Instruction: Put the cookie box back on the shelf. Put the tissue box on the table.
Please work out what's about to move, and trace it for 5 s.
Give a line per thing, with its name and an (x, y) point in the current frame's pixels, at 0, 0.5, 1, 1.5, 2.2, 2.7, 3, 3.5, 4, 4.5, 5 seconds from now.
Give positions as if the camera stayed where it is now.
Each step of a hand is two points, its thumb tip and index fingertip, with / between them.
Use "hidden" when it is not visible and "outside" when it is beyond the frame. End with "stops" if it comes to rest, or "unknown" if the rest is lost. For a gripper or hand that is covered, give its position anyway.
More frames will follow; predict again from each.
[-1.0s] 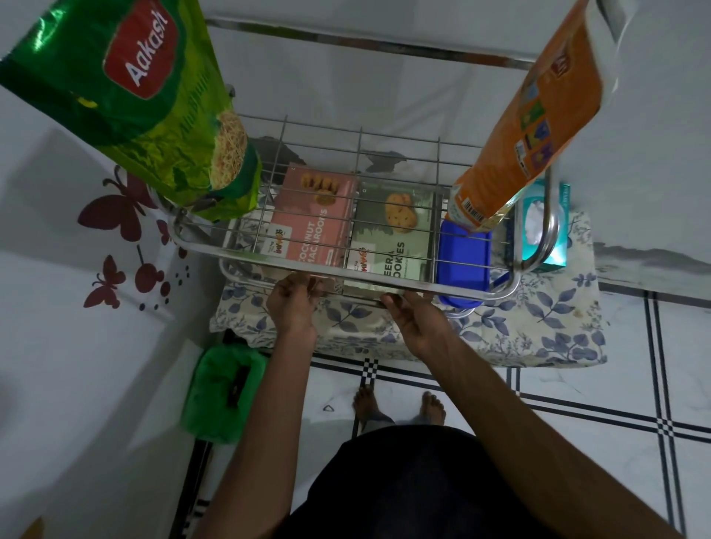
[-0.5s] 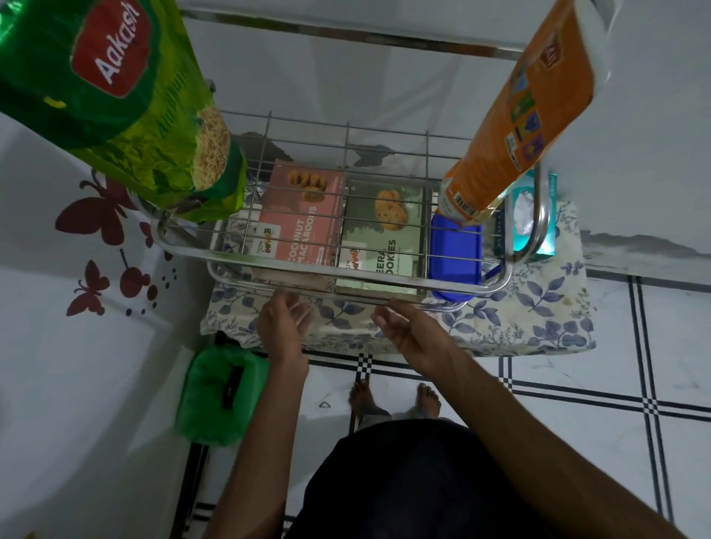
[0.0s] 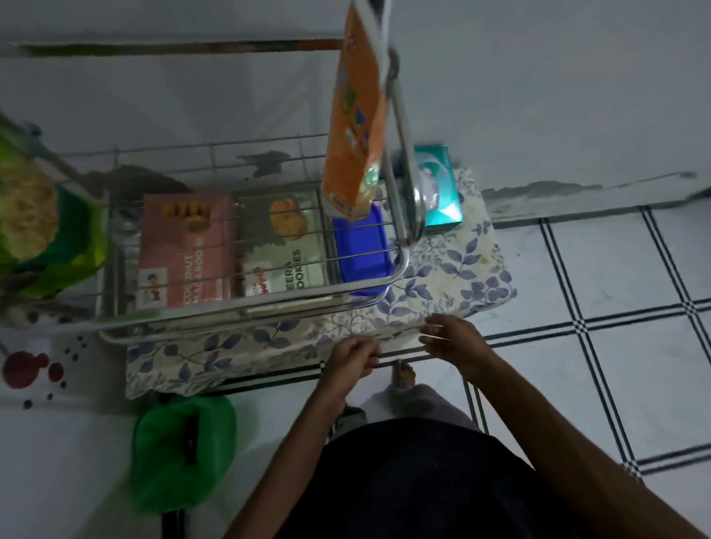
teal tissue box: (433, 187) (433, 187) (433, 187) (432, 191) (524, 262) (627, 409) outside outside outside outside outside
left hand: (374, 342)/(382, 347) (460, 253)/(454, 255) (426, 210)/(405, 214) (430, 215)/(416, 222) (530, 303)/(491, 291) (657, 464)/(602, 454) outside outside outside outside outside
right hand: (432, 320)/(422, 322) (481, 227)/(472, 233) (460, 189)/(461, 194) (449, 201)/(452, 205) (560, 290)/(554, 274) (691, 436)/(649, 389) outside/(682, 537) outside outside outside outside

